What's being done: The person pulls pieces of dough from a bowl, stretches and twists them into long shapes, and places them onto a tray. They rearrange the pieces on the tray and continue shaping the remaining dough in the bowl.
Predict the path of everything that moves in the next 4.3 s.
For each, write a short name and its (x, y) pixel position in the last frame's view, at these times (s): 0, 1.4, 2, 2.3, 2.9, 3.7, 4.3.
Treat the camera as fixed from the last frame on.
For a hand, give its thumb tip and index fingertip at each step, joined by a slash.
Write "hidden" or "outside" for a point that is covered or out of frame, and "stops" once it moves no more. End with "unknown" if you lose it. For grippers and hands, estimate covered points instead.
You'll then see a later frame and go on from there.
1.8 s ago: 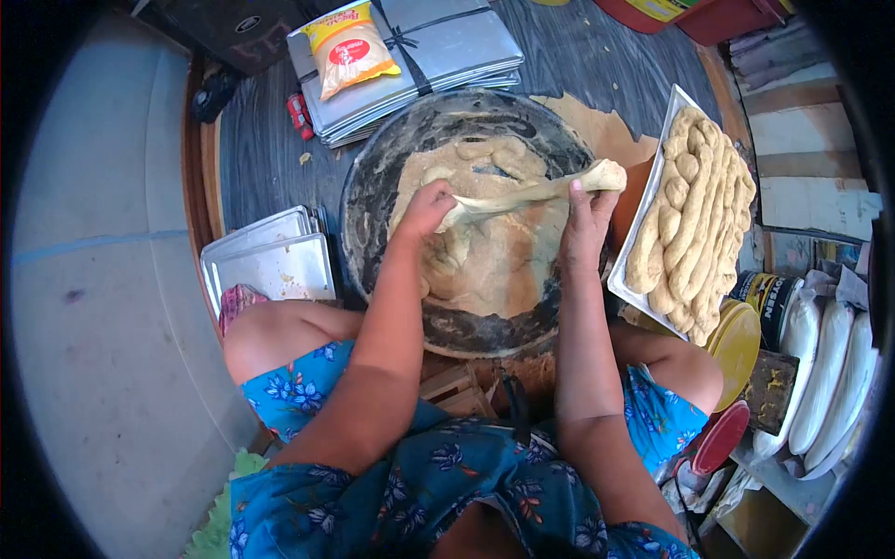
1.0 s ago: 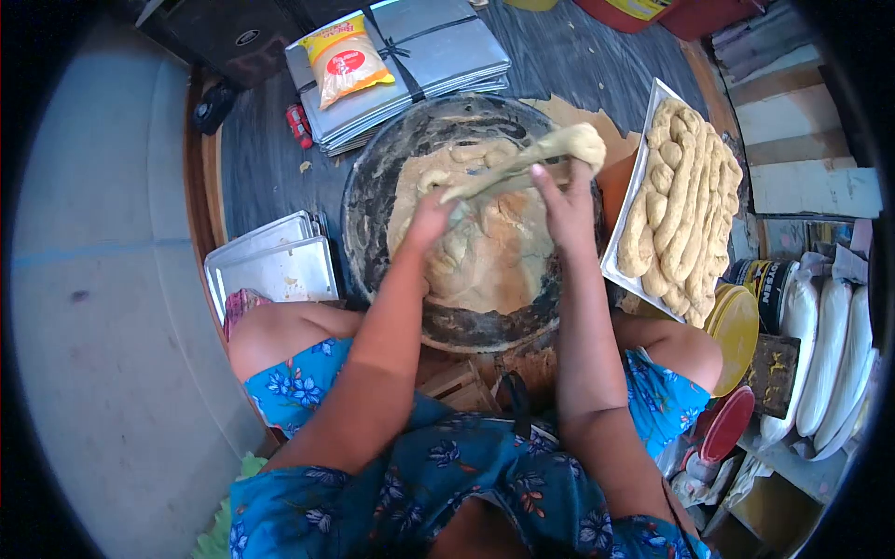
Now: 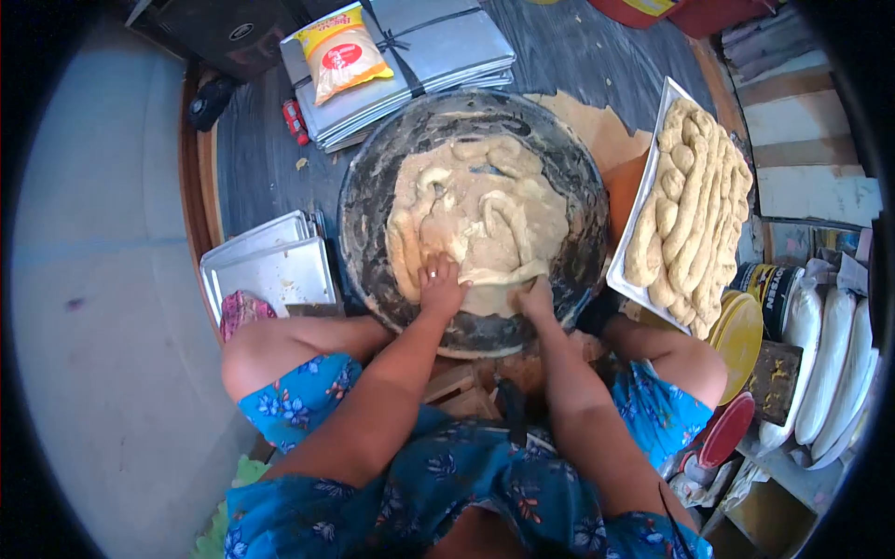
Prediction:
long dough strand: (489, 274) (471, 274) (473, 268) (456, 264) (481, 249) (469, 273) (475, 248)
left hand: (468, 286)/(457, 266) (457, 301)/(446, 287) (491, 284)/(491, 286) (410, 252)/(413, 250) (488, 270)/(488, 260) (402, 265)/(404, 263) (487, 272)/(479, 243)
right hand: (521, 286)/(531, 282) (473, 297)/(484, 299) (506, 287)/(503, 283) (472, 258)/(473, 252) (538, 214)/(539, 206) (526, 288)/(529, 276) (502, 229)/(501, 207)

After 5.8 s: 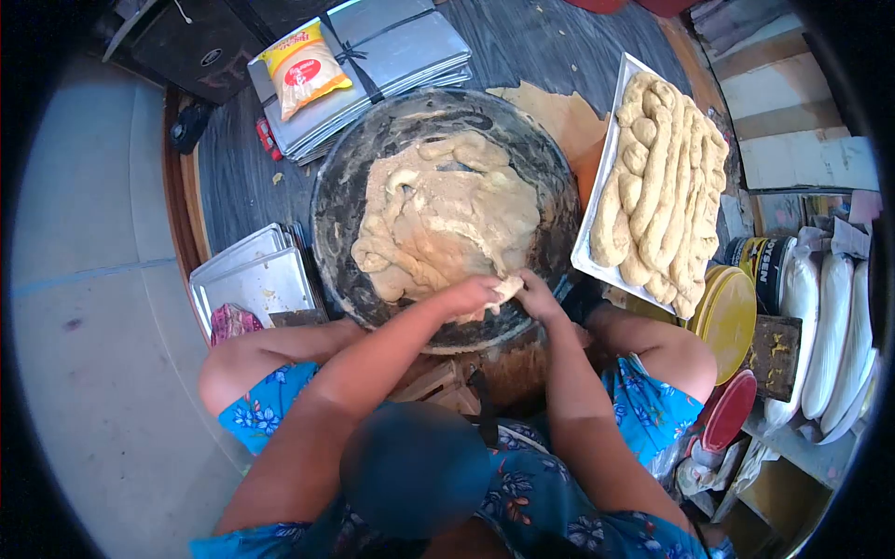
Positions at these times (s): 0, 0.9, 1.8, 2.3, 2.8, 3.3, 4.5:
long dough strand: (468, 252) (470, 228) (443, 246) (443, 209) (435, 257) (445, 263) (556, 377)
left hand: (502, 298)/(503, 295) (450, 225)/(449, 228) (481, 265)/(480, 234) (450, 209)/(433, 185) (433, 280)/(426, 247) (460, 270)/(459, 247) unknown
right hand: (509, 289)/(505, 273) (513, 234)/(514, 222) (521, 243)/(532, 231) (476, 267)/(482, 246) (461, 300)/(467, 289) (455, 276)/(458, 257) (461, 350)/(453, 282)

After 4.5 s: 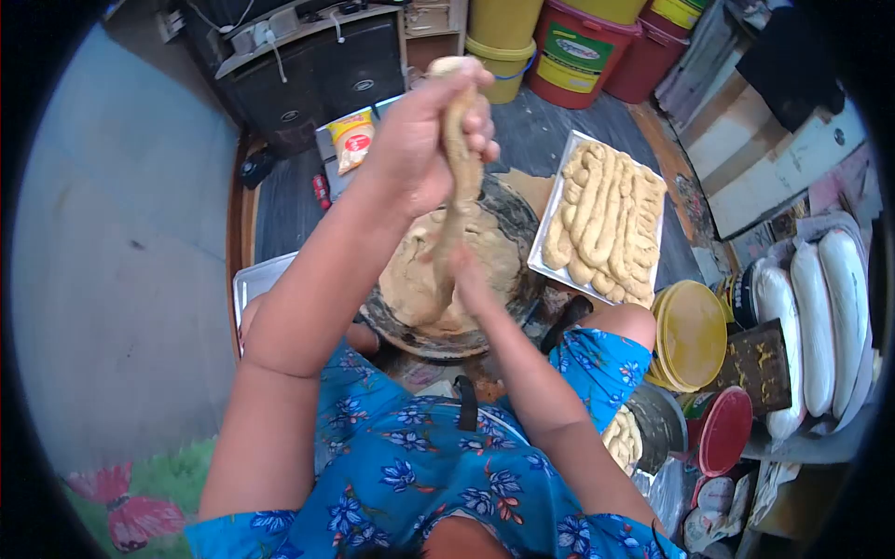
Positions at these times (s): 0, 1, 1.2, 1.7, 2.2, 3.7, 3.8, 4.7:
long dough strand: (459, 189) (435, 256) (414, 253) (327, 198) (308, 249) (582, 230) (603, 221) (641, 259)
left hand: (457, 58)/(489, 82) (397, 256)/(445, 258) (333, 201)/(410, 207) (149, 219)/(318, 122) (130, 321)/(229, 111) (620, 298)/(623, 234) (652, 283)/(647, 235) (665, 277)/(654, 277)
right hand: (437, 260)/(437, 237) (445, 247)/(448, 238) (429, 273)/(435, 247) (426, 335)/(431, 294) (424, 345)/(421, 333) (647, 201)/(645, 183) (661, 189)/(661, 173) (655, 195)/(652, 183)

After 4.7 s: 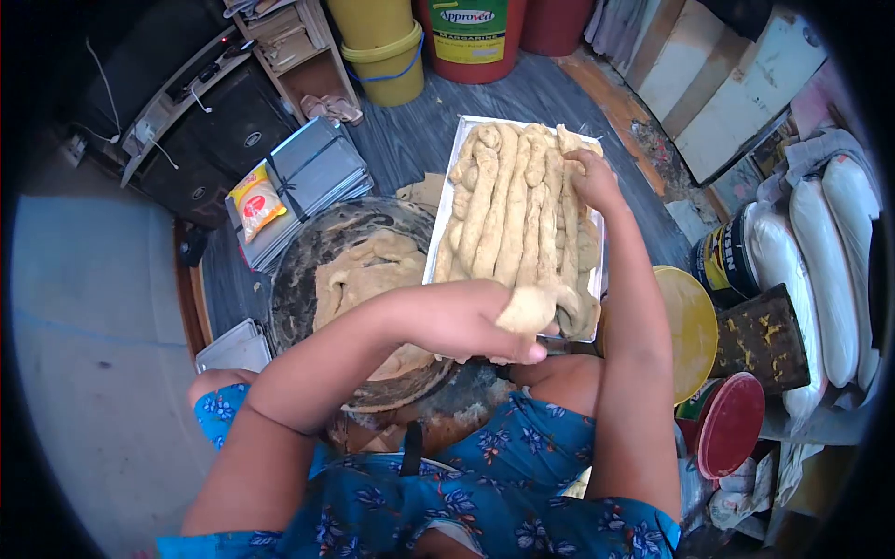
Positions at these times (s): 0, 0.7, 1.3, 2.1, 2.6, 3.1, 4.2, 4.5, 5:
long dough strand: (548, 286) (545, 193) (551, 155) (553, 266) (593, 288) (519, 234) (508, 235) (515, 239) (497, 243)
left hand: (538, 355)/(541, 337) (707, 85)/(713, 184) outside/(609, 37) (444, 178)/(455, 182) (563, 260)/(570, 209) (478, 207)/(481, 196) (448, 210)/(449, 203) (436, 222)/(436, 217) (467, 231)/(462, 202)
right hand: (576, 172)/(570, 157) (560, 320)/(547, 274) (538, 250)/(578, 202) (733, 236)/(724, 221) (719, 216)/(721, 214) (569, 222)/(583, 191) (567, 250)/(580, 214) (587, 256)/(591, 229) (511, 237)/(525, 205)

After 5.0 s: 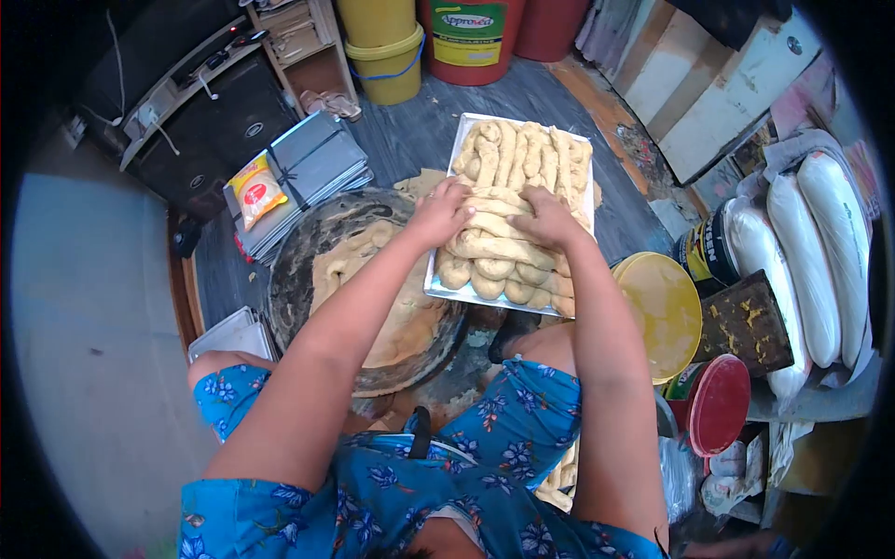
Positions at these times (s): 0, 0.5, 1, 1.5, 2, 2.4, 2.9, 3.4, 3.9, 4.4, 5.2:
left hand: (472, 212)/(466, 187) (276, 273)/(272, 250) (266, 282)/(269, 261) (247, 270)/(251, 253) (251, 269)/(256, 252) (253, 278)/(258, 260) (257, 279)/(262, 261) (264, 278)/(269, 260) (265, 278)/(268, 259) (259, 279)/(263, 259) (268, 274)/(271, 256)
right hand: (512, 219)/(523, 192) (393, 234)/(395, 197) (384, 365)/(392, 356) (312, 253)/(324, 245) (314, 335)/(312, 324) (308, 320)/(308, 321) (364, 255)/(361, 255) (396, 263)/(393, 266) (325, 257)/(327, 252) (343, 303)/(354, 295) (345, 303)/(345, 298)

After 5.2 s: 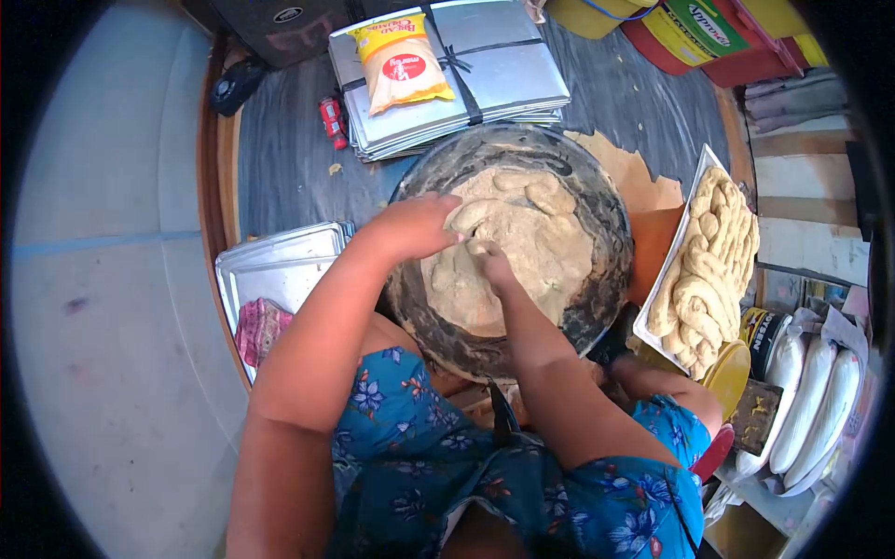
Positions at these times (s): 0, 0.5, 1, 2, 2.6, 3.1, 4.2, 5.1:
shorter dough strand: (473, 231) (499, 308) (552, 318) (514, 261) (476, 270) (469, 212) (532, 245) (468, 268)
left hand: (457, 238)/(454, 200) (458, 249)/(455, 205) (550, 342)/(539, 328) (520, 226)/(508, 215) (526, 233)/(501, 248) (502, 177)/(506, 184) (518, 217)/(511, 210) (480, 220)/(458, 180)
right hand: (478, 258)/(473, 248) (535, 358)/(523, 344) (574, 320)/(565, 298) (512, 296)/(504, 285) (492, 282)/(491, 245) (451, 226)/(450, 220) (577, 272)/(563, 239) (493, 310)/(485, 306)

